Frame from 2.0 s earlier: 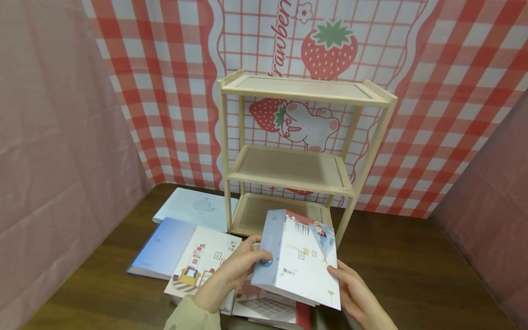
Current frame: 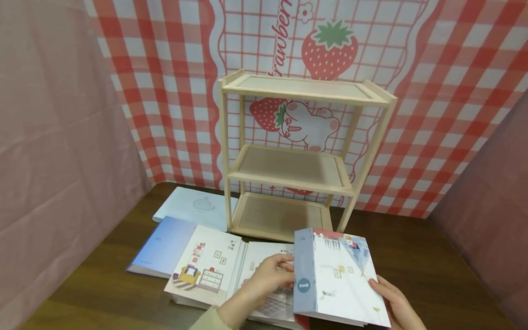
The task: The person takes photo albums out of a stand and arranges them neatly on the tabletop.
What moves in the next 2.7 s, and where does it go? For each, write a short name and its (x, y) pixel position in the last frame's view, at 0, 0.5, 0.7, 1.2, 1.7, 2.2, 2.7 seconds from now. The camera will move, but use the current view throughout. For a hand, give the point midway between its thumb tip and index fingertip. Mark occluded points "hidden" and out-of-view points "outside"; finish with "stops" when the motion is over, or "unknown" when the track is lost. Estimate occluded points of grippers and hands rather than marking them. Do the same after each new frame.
white illustrated photo album with blue-gray spine: (338, 277) (349, 283) (350, 284) (352, 287) (351, 291) stops
left hand: (300, 266) (310, 277) (315, 284) (326, 297) (327, 298) (328, 310) (329, 312)
right hand: (372, 285) (382, 294) (383, 294) (383, 294) (387, 298) (389, 302) (383, 301)

